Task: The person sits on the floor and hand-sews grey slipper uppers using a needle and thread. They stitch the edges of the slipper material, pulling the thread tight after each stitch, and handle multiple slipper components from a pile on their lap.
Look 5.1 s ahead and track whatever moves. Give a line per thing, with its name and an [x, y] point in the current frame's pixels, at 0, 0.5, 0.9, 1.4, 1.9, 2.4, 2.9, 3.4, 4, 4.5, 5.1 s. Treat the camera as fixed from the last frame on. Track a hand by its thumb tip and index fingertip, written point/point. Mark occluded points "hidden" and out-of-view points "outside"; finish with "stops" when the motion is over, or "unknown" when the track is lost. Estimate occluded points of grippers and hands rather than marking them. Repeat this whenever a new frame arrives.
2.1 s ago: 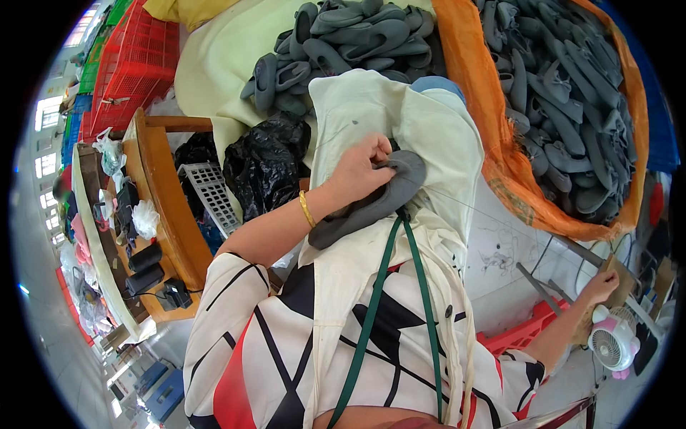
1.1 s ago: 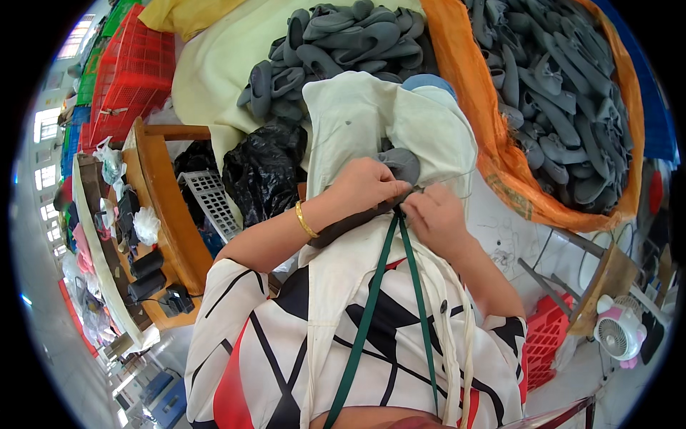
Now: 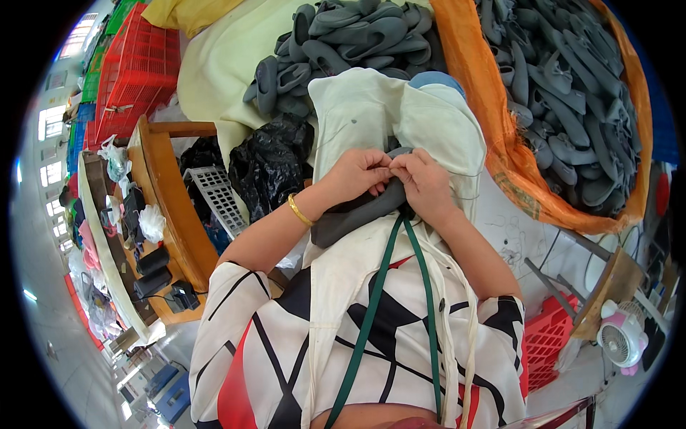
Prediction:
grey slipper: [373, 204] [374, 203] [373, 203] [374, 205] [373, 201] [373, 200] [376, 198] [372, 202] [370, 201] [385, 197] [390, 191]
sewing needle with thread: [390, 165] [560, 165] [650, 239] hidden [517, 149] hidden hidden hidden hidden hidden hidden
small black thread snips: [404, 208] [404, 208] [404, 208] [404, 208] [404, 208] [404, 208] [437, 201] [417, 174] [407, 203] [408, 195] [408, 195]
left hand: [391, 171]/[394, 173] [392, 166]/[391, 167] [393, 170]/[393, 169] [393, 172]/[390, 171] [394, 162]/[389, 161] [391, 156]/[388, 156] [397, 157]/[396, 159] [398, 160]/[395, 163] [394, 150]/[393, 154] [389, 202]/[383, 197] [374, 195]/[387, 194]
right hand: [395, 169]/[398, 166] [575, 163]/[580, 169] [656, 248]/[652, 250] unknown

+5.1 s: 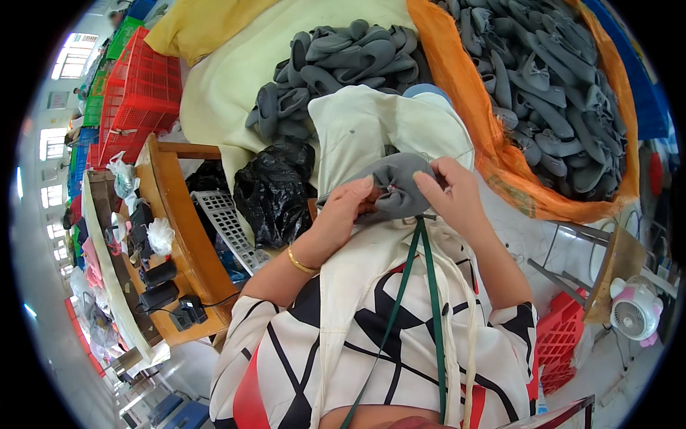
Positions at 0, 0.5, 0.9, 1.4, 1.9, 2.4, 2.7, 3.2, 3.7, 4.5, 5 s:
grey slipper: [390, 187] [375, 180] [383, 159] [581, 19] hidden hidden hidden hidden hidden hidden hidden
small grey fabric bow: hidden hidden hidden [389, 163] [389, 163] [392, 153] [391, 150] [375, 159] [368, 169] [368, 168] [371, 179]
sewing needle with thread: hidden hidden hidden hidden [485, 153] [439, 152] [423, 151] [394, 151] [382, 163] [375, 164] [375, 171]
left hand: [376, 191]/[388, 190] [387, 203]/[394, 184] [396, 185]/[398, 178] [394, 162]/[394, 160] [380, 158]/[377, 158] [389, 164]/[380, 162] [388, 156]/[382, 147] [370, 162]/[371, 154] [352, 169]/[356, 157] [352, 169]/[358, 153] [356, 181]/[363, 166]
right hand: [417, 180]/[430, 180] [420, 189]/[428, 189] [421, 192]/[422, 190] [589, 68]/[571, 63] [493, 143]/[487, 141] [439, 154]/[437, 153] [399, 152]/[397, 151] [388, 157]/[389, 152] [391, 163]/[388, 160] [389, 166]/[380, 163] [383, 173]/[379, 176]

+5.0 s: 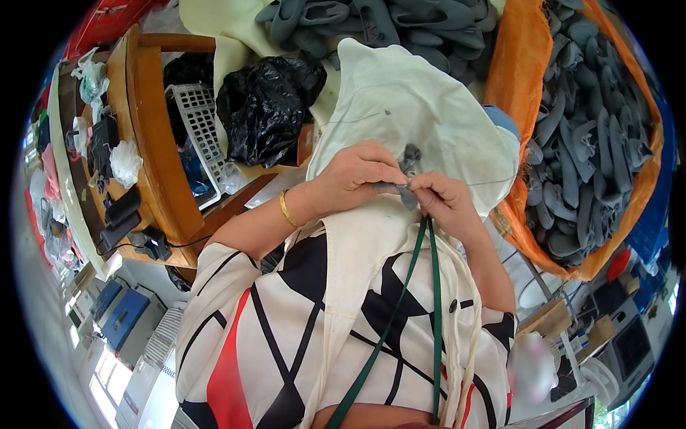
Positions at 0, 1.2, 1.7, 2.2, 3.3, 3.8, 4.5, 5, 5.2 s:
grey slipper: hidden hidden [341, 47] [341, 47] [360, 57] [377, 20] [411, 136] [399, 140] [404, 154]
small grey fabric bow: [400, 190] [398, 177] [375, 128] [442, 147] [487, 126] [477, 87] [422, 82] [415, 91] [417, 91]
sewing needle with thread: [408, 183] [397, 191] [617, 270] [480, 167] hidden hidden hidden hidden hidden
left hand: [383, 185]/[402, 183] [397, 185]/[408, 173] [362, 135]/[368, 127] [439, 155]/[441, 147] [342, 59]/[345, 61] [342, 24]/[361, 21] [397, 123]/[408, 134] [402, 161]/[385, 159] [369, 124]/[367, 133]
right hand: [416, 191]/[409, 191] [399, 196]/[404, 198] [617, 268]/[614, 271] [485, 169]/[491, 148] [490, 130]/[495, 121] [481, 92]/[484, 81] [442, 94]/[439, 95] [430, 101]/[431, 100] [431, 102]/[432, 101]

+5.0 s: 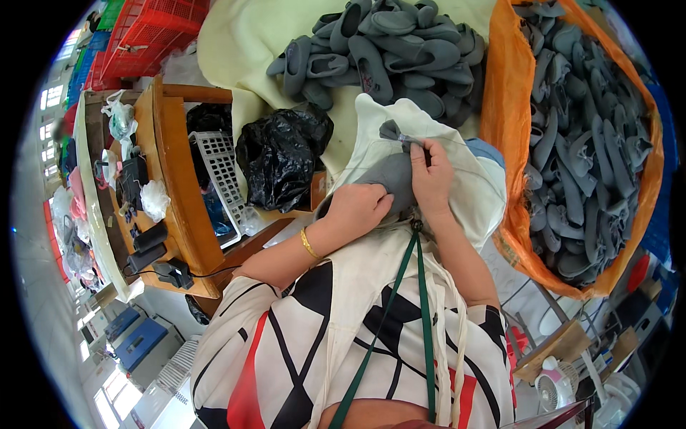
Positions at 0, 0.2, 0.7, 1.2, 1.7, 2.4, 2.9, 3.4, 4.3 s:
small grey fabric bow: [403, 137] [405, 137] [405, 136] [378, 191] [381, 192] [382, 194] [382, 197] [381, 194] [380, 192]
sewing needle with thread: hidden hidden hidden [398, 199] [397, 172] [399, 195] [398, 192] stops
left hand: [393, 202]/[380, 202] [358, 173]/[358, 180] [392, 209]/[396, 196] [382, 182]/[384, 184] stops
right hand: [415, 146]/[418, 144] [416, 146]/[418, 145] [418, 147]/[417, 146] [405, 206]/[404, 201] [406, 182]/[404, 178] [407, 204]/[405, 199] [405, 201]/[403, 198] [404, 199]/[402, 194] [402, 195]/[403, 190]

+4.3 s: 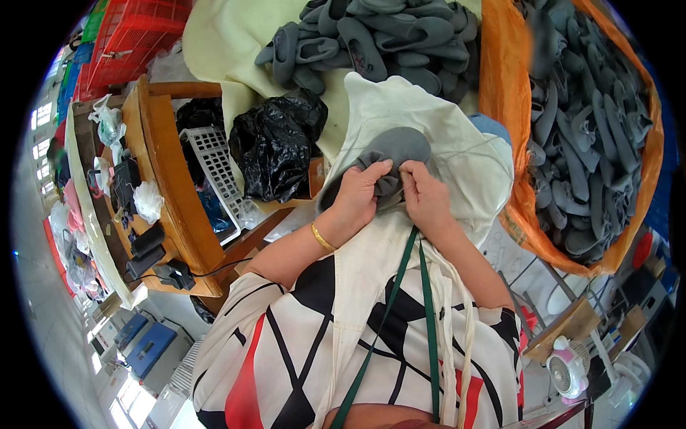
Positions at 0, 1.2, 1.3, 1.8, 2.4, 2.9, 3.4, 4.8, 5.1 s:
grey slipper: [377, 161] [383, 164] [390, 169] [422, 139] [431, 174] [430, 173] [428, 172] [428, 166] [429, 165]
small grey fabric bow: [382, 173] [386, 179] [394, 179] [425, 162] [423, 191] [423, 191] [424, 194] [434, 204] [436, 205]
sewing needle with thread: [400, 168] [633, 201] [642, 243] [464, 209] [515, 196] [493, 220] [428, 203] [435, 209] [436, 211]
left hand: [387, 162]/[388, 162] [388, 166]/[396, 169] [397, 167]/[403, 171] [433, 167]/[420, 167] [429, 202]/[416, 192] [419, 193]/[421, 196] [416, 190]/[421, 195] [429, 208]/[428, 204] [429, 210]/[428, 205]
right hand: [405, 175]/[406, 169] [634, 202]/[637, 202] [644, 225]/[647, 224] [462, 211]/[464, 213] [516, 200]/[522, 204] [497, 220]/[498, 212] [437, 216]/[434, 207] stops

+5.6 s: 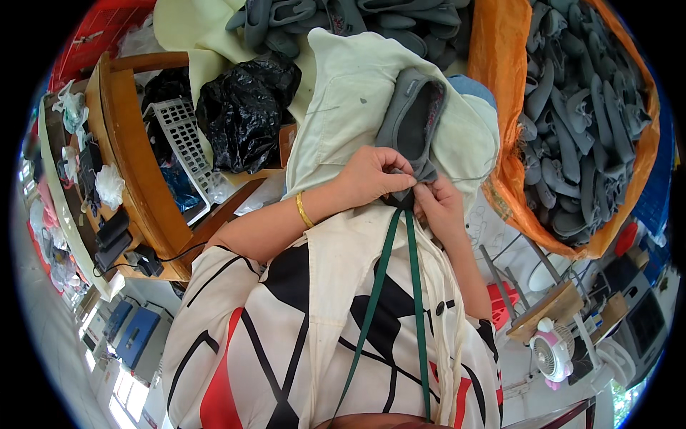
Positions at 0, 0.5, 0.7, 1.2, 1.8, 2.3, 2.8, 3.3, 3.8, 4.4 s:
grey slipper: [411, 130] [407, 130] [407, 131] [398, 138] [394, 143] [397, 141] [398, 141] [396, 135] stops
small grey fabric bow: [418, 176] [415, 177] [410, 189] [397, 170] [389, 194] [394, 196] [393, 191] stops
sewing needle with thread: [416, 182] [417, 166] [417, 152] [421, 161] [542, 211] [490, 199] [439, 190] [395, 183] [394, 183] [388, 178]
left hand: [411, 181]/[409, 176] [407, 186]/[406, 179] [405, 187]/[404, 179] [391, 176]/[391, 168] [379, 194]/[387, 184] [384, 196]/[388, 189] [380, 194]/[387, 186] [374, 197]/[386, 189] stops
right hand: [417, 187]/[413, 178] [427, 167]/[420, 157] [429, 157]/[424, 152] [423, 161]/[421, 158] [572, 211]/[562, 209] unknown

